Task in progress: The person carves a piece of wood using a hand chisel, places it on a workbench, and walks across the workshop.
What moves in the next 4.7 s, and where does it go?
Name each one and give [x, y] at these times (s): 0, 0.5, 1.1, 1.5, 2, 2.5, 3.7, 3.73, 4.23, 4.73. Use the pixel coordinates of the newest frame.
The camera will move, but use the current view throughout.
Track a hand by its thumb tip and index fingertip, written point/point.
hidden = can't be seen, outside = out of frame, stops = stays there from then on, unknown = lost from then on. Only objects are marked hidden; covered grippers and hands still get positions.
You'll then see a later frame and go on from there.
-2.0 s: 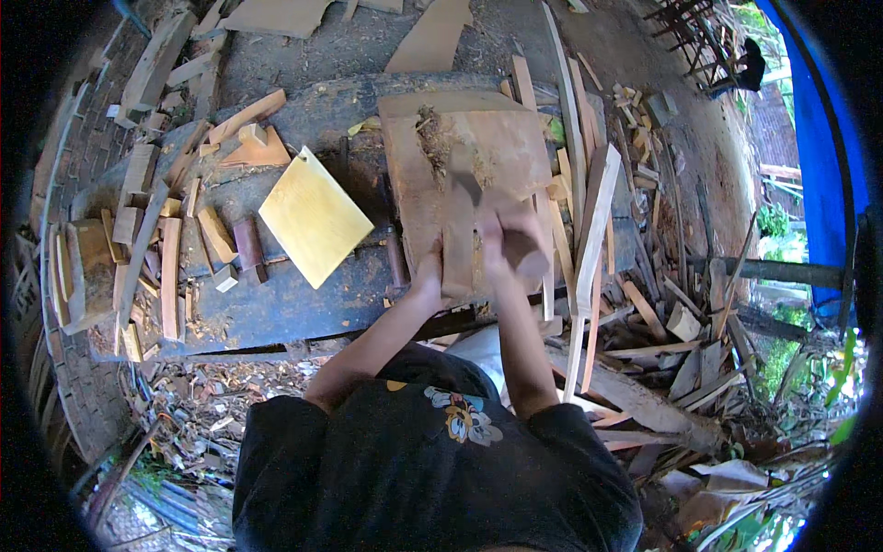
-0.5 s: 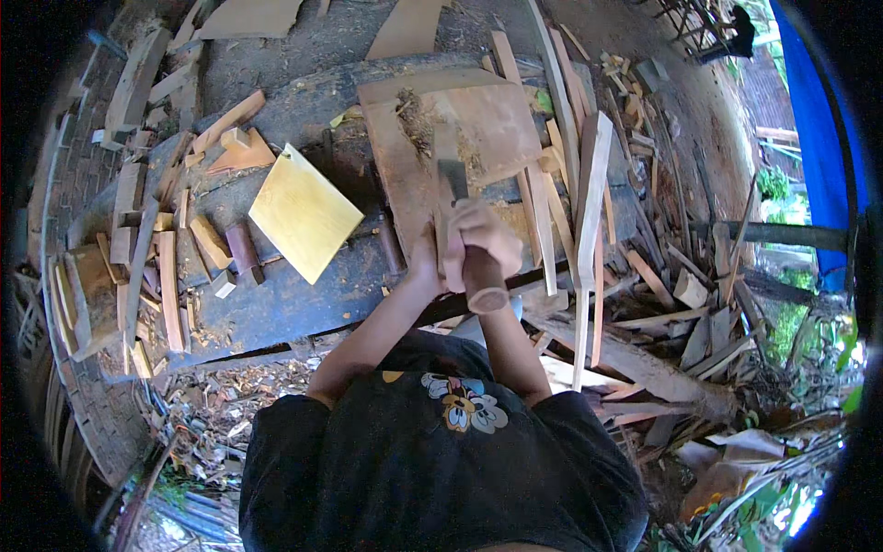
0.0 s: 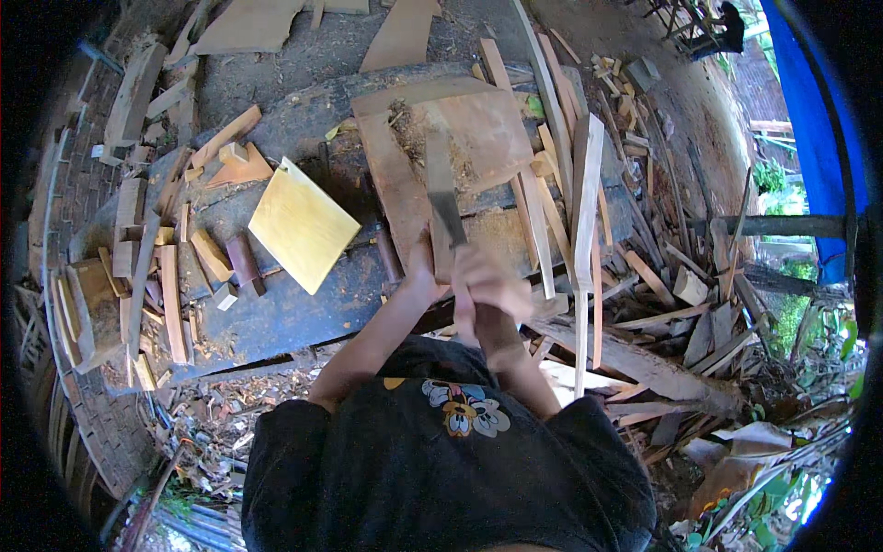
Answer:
wide chisel with wooden handle: [469, 269] [482, 225] [477, 254] [480, 253] [468, 304] [483, 319] [480, 216] [479, 209] [462, 149] [477, 188]
right hand: [452, 295]/[466, 296] [466, 233]/[477, 234] [465, 276]/[469, 270] [461, 265]/[471, 252] [451, 330]/[461, 325] [470, 344]/[478, 350] [461, 225]/[478, 224] [457, 209]/[474, 210] [450, 155]/[461, 154] [464, 187]/[477, 188]

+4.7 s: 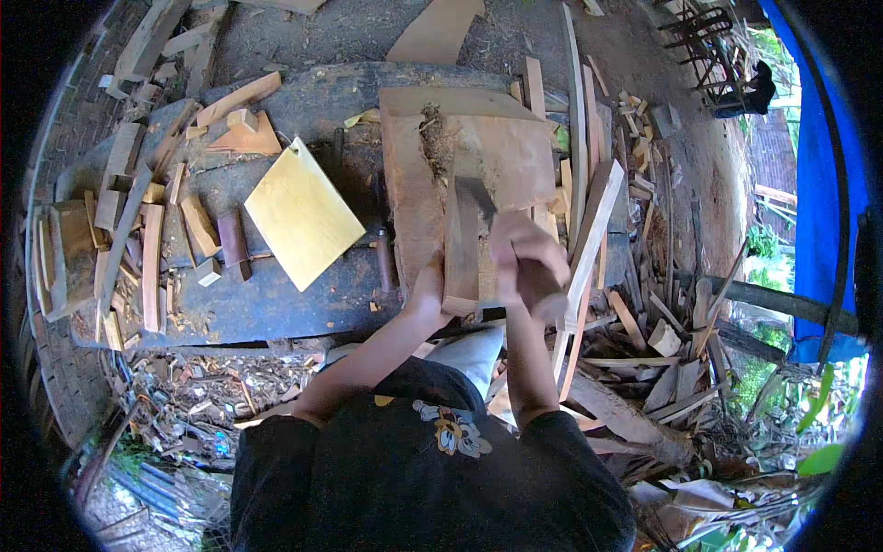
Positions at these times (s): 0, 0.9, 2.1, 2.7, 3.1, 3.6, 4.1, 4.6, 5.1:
wide chisel with wooden handle: [509, 243] [512, 235] [498, 371] [506, 417] [508, 403] [497, 302] [502, 343] [502, 315] [494, 259]
left hand: [434, 239]/[465, 243] [436, 237]/[466, 242] [438, 237]/[468, 256] [426, 238]/[461, 262] [435, 242]/[462, 255] [450, 244]/[458, 244] [437, 248]/[467, 247] [437, 245]/[467, 243] [448, 242]/[476, 243]
right hand: [496, 239]/[508, 243] [495, 241]/[509, 240] [476, 417]/[496, 408] [492, 454]/[506, 454] [500, 446]/[512, 437] [473, 307]/[491, 304] [480, 354]/[495, 351] [488, 344]/[497, 327] [469, 278]/[484, 272]

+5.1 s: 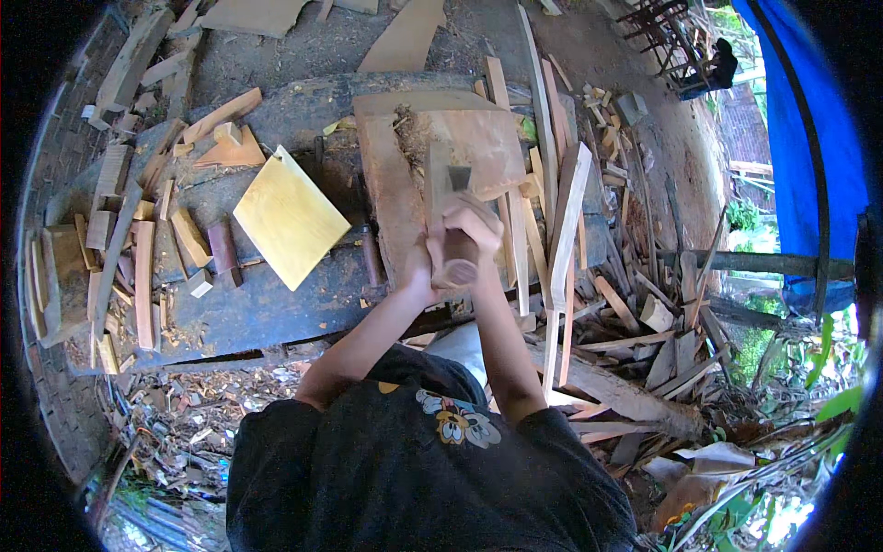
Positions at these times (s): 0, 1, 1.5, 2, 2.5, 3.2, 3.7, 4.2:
wide chisel with wooden handle: [461, 221] [555, 325] [513, 277] [486, 256] [468, 181] [475, 201] [465, 190] [470, 208]
left hand: [421, 228]/[448, 227] [404, 227]/[432, 244] [405, 213]/[438, 218] [410, 226]/[438, 225] [412, 223]/[442, 226] [410, 228]/[440, 228] [407, 221]/[435, 228] [412, 221]/[426, 223]
right hand: [441, 242]/[454, 235] [553, 317]/[561, 325] [504, 281]/[518, 292] [480, 260]/[486, 268] [459, 205]/[467, 208] [464, 213]/[474, 212] [457, 203]/[469, 203] [458, 200]/[468, 204]

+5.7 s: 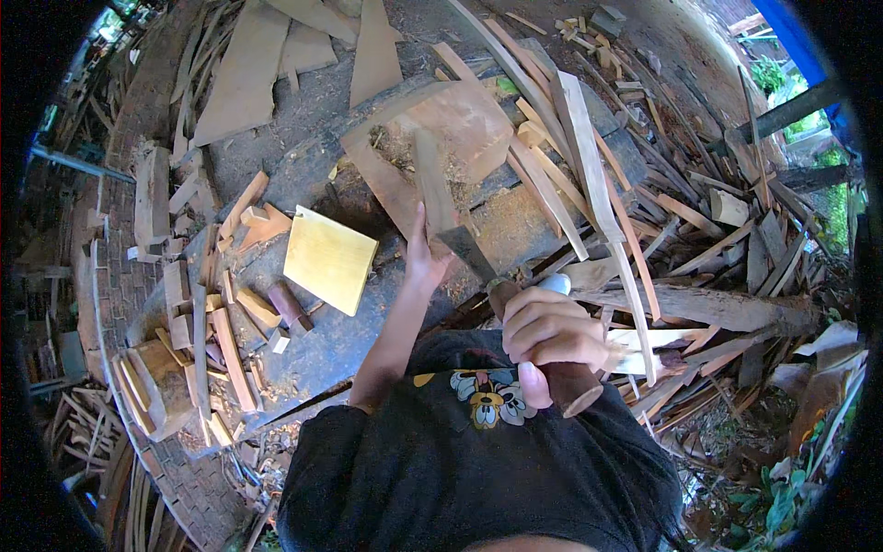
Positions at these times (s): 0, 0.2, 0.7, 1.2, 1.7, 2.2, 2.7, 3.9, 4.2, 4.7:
wide chisel with wooden handle: [508, 304] [497, 292] [470, 292] [443, 263] [431, 266] [451, 259] [430, 196] [422, 159] [426, 179] [496, 179]
long curved wooden workpiece: [435, 186] [431, 188] [439, 186] [437, 185] [431, 187] [437, 186] [428, 181] [436, 189] [437, 191] [419, 176]
left hand: [417, 206]/[444, 206] [420, 217]/[449, 219] [430, 211]/[465, 225] [431, 212]/[463, 219] [429, 217]/[446, 219] [424, 214]/[449, 207] [418, 213]/[420, 201] [420, 221]/[449, 213] [420, 219]/[451, 209] [401, 216]/[438, 223]
right hand: [520, 367]/[540, 360] [510, 355]/[531, 348] [478, 354]/[498, 351] [453, 317]/[466, 317] [429, 313]/[441, 310] [450, 310]/[467, 307] [418, 213]/[427, 213] [419, 168]/[427, 170] [416, 187]/[424, 188] [456, 137]/[472, 138]

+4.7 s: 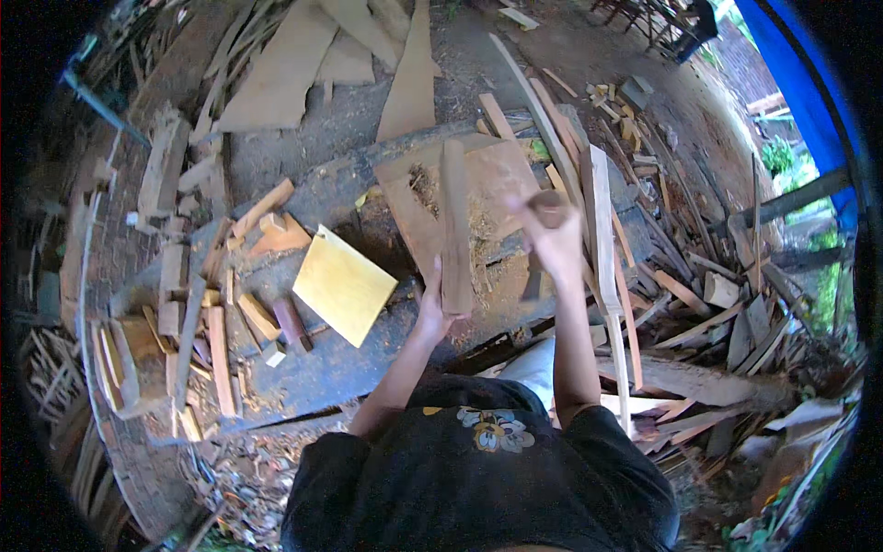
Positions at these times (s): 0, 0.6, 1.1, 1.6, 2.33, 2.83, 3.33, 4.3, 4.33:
wide chisel with wooden handle: [538, 253] [491, 279] [529, 257] [520, 182] [526, 370] [508, 356] [491, 299] [500, 324] [497, 314]
long curved wooden workpiece: [455, 228] [431, 243] [475, 273] [458, 254] [461, 245] [453, 248] [463, 238] [462, 249] [461, 249]
left hand: [431, 263]/[464, 275] [369, 241]/[442, 272] [432, 282]/[452, 287] [442, 270]/[473, 274] [441, 252]/[477, 260] [435, 268]/[465, 271] [453, 265]/[468, 267] [445, 265]/[470, 259] [446, 264]/[471, 258]
right hand: [512, 207]/[523, 209] [478, 299]/[489, 271] [512, 260]/[523, 244] [509, 175]/[518, 179] [519, 439]/[533, 421] [495, 385]/[513, 383] [471, 337]/[492, 329] [494, 359]/[502, 353] [489, 337]/[499, 333]

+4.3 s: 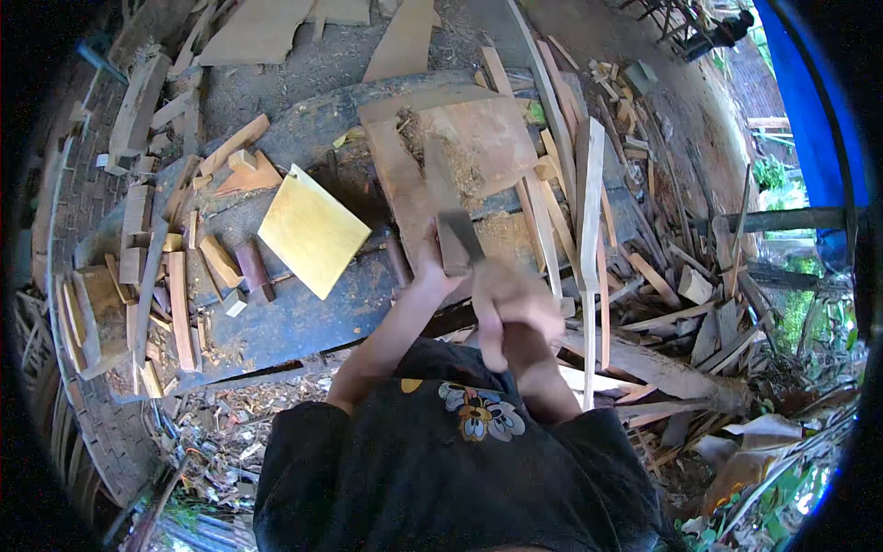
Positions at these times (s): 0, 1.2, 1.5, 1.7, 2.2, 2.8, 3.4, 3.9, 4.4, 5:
wide chisel with wooden handle: [491, 287] [458, 233] [453, 178] [457, 180] [439, 159] [551, 320] [488, 287] [491, 309] [480, 236] [456, 194]
right hand: [479, 313]/[491, 310] [443, 230]/[454, 240] [437, 173]/[449, 178] [440, 175]/[453, 183] [421, 155]/[434, 154] [553, 370]/[568, 351] [485, 310]/[495, 315] [481, 335]/[495, 332] [460, 249]/[473, 247] [441, 197]/[451, 199]

